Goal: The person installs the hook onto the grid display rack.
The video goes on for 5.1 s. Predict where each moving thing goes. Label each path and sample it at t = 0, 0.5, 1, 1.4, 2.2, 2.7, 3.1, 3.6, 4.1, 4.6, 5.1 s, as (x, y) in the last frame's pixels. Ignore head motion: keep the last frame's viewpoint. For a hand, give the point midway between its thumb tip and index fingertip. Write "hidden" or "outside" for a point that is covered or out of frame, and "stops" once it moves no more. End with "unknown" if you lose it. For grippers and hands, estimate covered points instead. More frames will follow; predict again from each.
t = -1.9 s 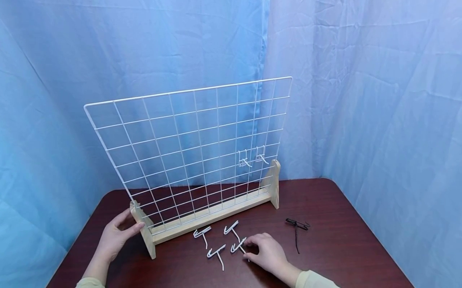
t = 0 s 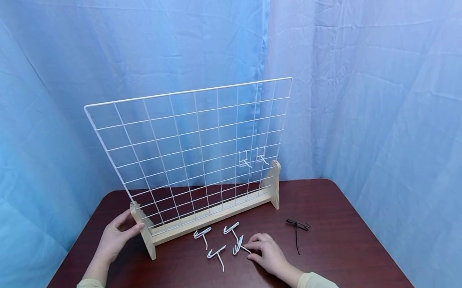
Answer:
white wire display hook: (240, 246) (240, 247) (240, 247) (240, 247) (239, 248) (238, 249) (239, 247) (243, 236) (247, 230) (249, 221) (245, 213)
right hand: (249, 249) (249, 250) (249, 249) (249, 249) (249, 248) (248, 246) (248, 243) (251, 234) (253, 226) (256, 217) (253, 209)

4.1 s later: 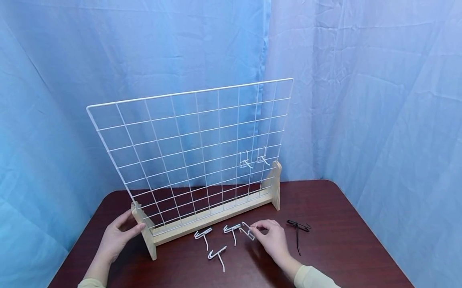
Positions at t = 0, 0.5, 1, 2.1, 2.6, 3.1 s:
white wire display hook: (248, 230) (249, 222) (246, 214) (235, 182) (233, 171) (232, 161)
right hand: (254, 226) (256, 217) (254, 209) (242, 177) (241, 167) (241, 157)

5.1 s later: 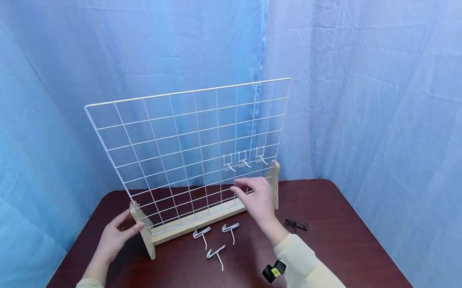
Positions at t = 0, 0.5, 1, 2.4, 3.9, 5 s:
right hand: (236, 183) (233, 205) (233, 221) (228, 254) stops

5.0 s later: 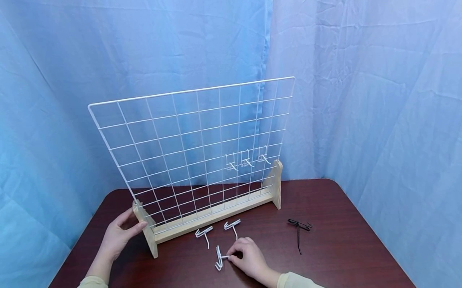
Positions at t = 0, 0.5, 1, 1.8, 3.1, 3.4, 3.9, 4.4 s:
white wire display hook: (220, 258) (220, 258) (221, 257) (225, 256) (227, 228) (227, 218) (223, 201) (221, 189)
right hand: (231, 255) (231, 253) (230, 251) (232, 248) (234, 222) (233, 212) (231, 198) (229, 186)

